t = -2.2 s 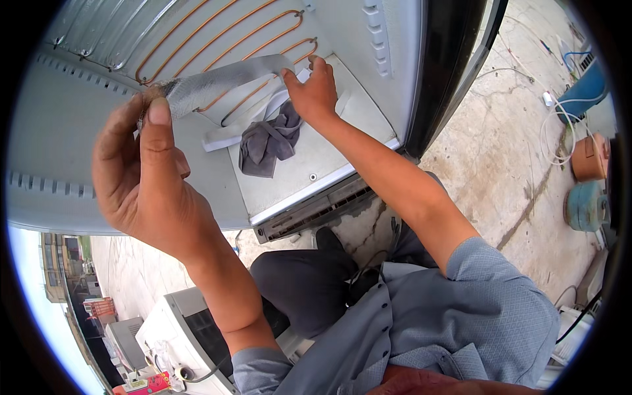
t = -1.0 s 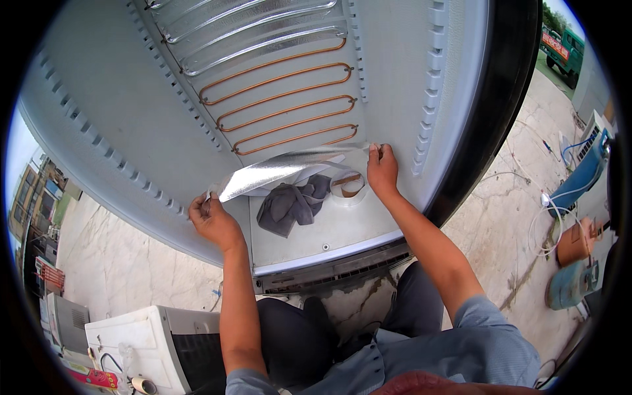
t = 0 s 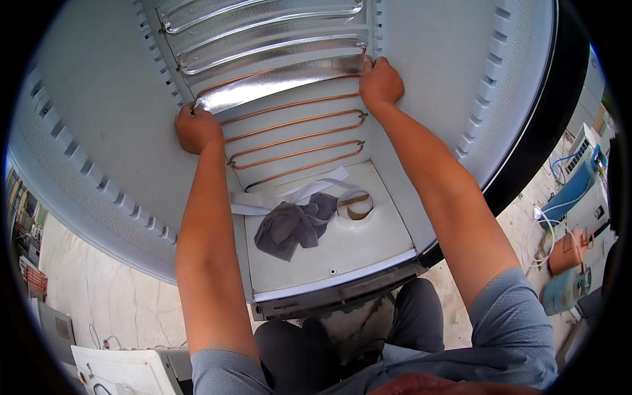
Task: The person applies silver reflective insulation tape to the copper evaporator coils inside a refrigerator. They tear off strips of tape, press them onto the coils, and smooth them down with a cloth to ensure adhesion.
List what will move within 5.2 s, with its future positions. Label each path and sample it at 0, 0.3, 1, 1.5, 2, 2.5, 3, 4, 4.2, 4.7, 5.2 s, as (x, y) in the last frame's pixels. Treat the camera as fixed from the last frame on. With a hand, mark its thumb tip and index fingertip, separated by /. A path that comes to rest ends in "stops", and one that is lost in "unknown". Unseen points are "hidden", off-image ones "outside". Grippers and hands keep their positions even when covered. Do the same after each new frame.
left hand: (198, 108)/(193, 105) (199, 99)/(193, 99) (197, 96)/(195, 97) (195, 97)/(196, 98) (196, 95)/(197, 97) (195, 95)/(196, 97) (197, 99)/(197, 101) (194, 98)/(188, 93) (215, 109)/(201, 95) (221, 120)/(210, 93) (236, 107)/(230, 80)

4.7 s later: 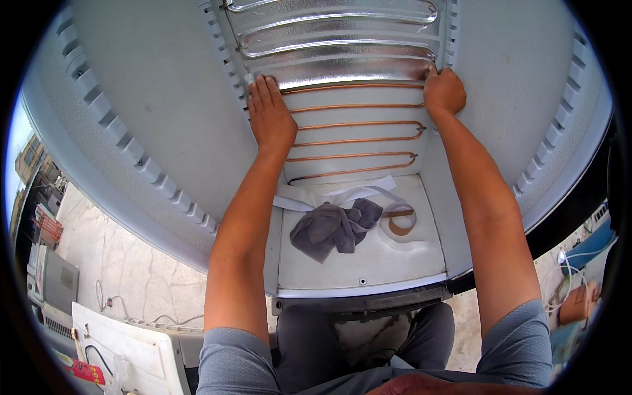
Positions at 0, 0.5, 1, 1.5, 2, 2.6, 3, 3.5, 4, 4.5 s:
left hand: (276, 109)/(268, 80) (294, 99)/(292, 70) (321, 92)/(324, 64) (345, 88)/(351, 62) (364, 87)/(378, 61) (390, 83)/(404, 63) (402, 84)/(417, 65) (412, 87)/(426, 63) (420, 74)/(421, 61) (427, 59)/(420, 58)
right hand: (432, 67)/(439, 78) (432, 67)/(438, 78) (432, 68)/(439, 79) (432, 68)/(437, 79) (431, 68)/(439, 79) (443, 88)/(450, 90) (447, 267)/(452, 258) (564, 249)/(574, 244) (561, 246)/(570, 240) (559, 243)/(568, 238)

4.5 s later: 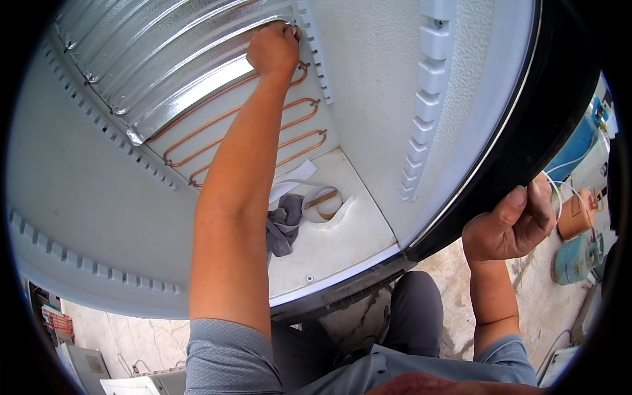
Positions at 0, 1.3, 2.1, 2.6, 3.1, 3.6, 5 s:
silver foil tape strip: (207, 79) (209, 77) (211, 77) (218, 71) (215, 79) (209, 78) (208, 77)
left hand: (293, 29)/(287, 30) (186, 90)/(187, 89) (153, 113)/(152, 114) (156, 109)/(156, 105) (158, 107)/(156, 105) (182, 91)/(180, 88) (154, 113)/(154, 108)
right hand: (518, 193)/(530, 184) (522, 177)/(533, 174) (514, 176)/(529, 171) (256, 93)/(260, 87) (295, 46)/(290, 42) (261, 53)/(256, 50) (299, 42)/(293, 42)

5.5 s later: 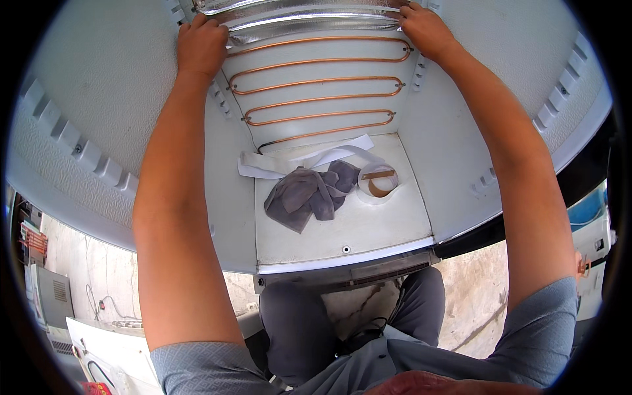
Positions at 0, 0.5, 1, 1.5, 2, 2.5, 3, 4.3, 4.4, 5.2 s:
silver foil tape strip: (312, 22) (311, 21) (317, 20) (324, 16) (324, 15) (324, 18) (325, 17) (287, 28) stops
gray cloth: (309, 194) (309, 194) (309, 194) (309, 194) (309, 194) (309, 194) (309, 194) (309, 194) (309, 194) (325, 147)
left hand: (217, 36)/(218, 35) (212, 43)/(213, 45) (244, 33)/(244, 28) (285, 24)/(285, 19) (277, 26)/(275, 19) (248, 29)/(249, 21) (222, 37)/(230, 24) (269, 57)/(232, 41) (257, 59)/(222, 47) (282, 196)/(267, 182)
right hand: (413, 30)/(410, 30) (414, 28)/(406, 23) (402, 25)/(395, 20) (305, 24)/(299, 20) (352, 25)/(350, 23) (399, 26)/(394, 25) (410, 38)/(404, 26) (387, 71)/(399, 49) (379, 100)/(391, 78) (342, 137)/(353, 123)

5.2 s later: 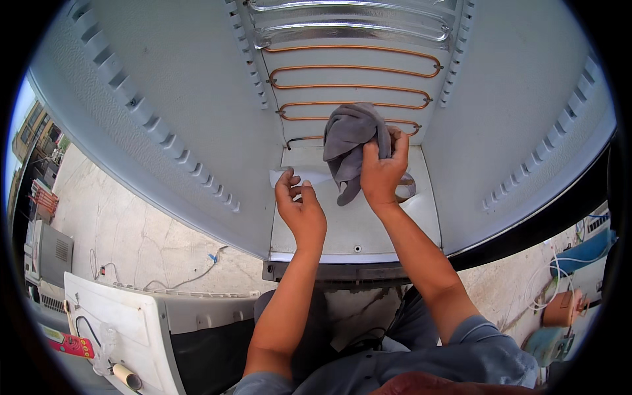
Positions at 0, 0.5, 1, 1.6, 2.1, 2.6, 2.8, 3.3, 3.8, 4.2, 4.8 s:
gray cloth: (354, 146) (378, 26) (285, 80) (293, 44) (279, 49) (317, 100) (333, 87) (317, 40) (438, 48) (438, 67) (392, 124)
left hand: (307, 185)/(295, 170) (161, 174)/(132, 182) (173, 177)/(163, 184) (186, 169)/(170, 177) (173, 172)/(167, 178) (188, 164)/(176, 170) (183, 164)/(176, 172) (163, 178)/(156, 186) (163, 173)/(158, 181) (160, 175)/(154, 184) (168, 169)/(168, 178)
right hand: (370, 140)/(382, 128) (378, 46)/(376, 39) (283, 51)/(280, 50) (295, 38)/(292, 26) (286, 60)/(282, 60) (334, 54)/(340, 60) (334, 10)/(334, 11) (276, 48)/(272, 35) (416, 54)/(424, 37) (404, 43)/(442, 41) (371, 138)/(382, 139)

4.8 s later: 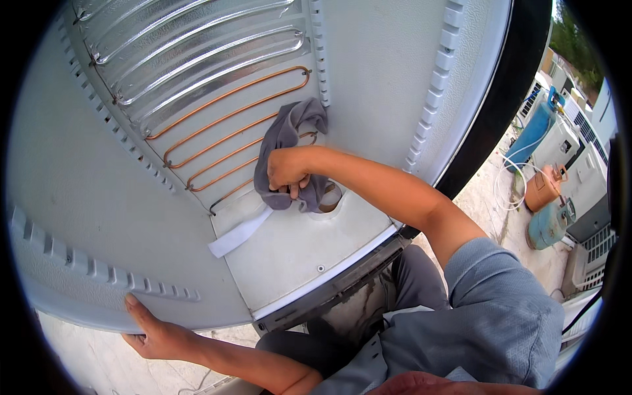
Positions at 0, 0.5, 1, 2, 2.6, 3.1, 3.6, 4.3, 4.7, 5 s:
gray cloth: (291, 148) (296, 219) stops
foil tape strip with white backing: (242, 209) (242, 209) (242, 209) (242, 209) (242, 209) (242, 209) (242, 209) (256, 205) (217, 160) (249, 252)
left hand: (128, 291)/(133, 297) (128, 290)/(129, 296) (126, 290)/(128, 297) (129, 289)/(131, 295) (128, 292)/(127, 299) (127, 291)/(124, 299) (128, 294)/(124, 303) (212, 323)/(186, 322) (232, 249)/(235, 242) (246, 244)/(239, 234)
right hand: (280, 169)/(291, 164) (291, 58)/(316, 37) (290, 68)/(316, 48) (274, 82)/(293, 54) (243, 104)/(252, 72) (203, 129)/(195, 103) (285, 86)/(276, 64) (233, 219)/(228, 208) (229, 100)/(232, 95) (275, 235)/(265, 235)

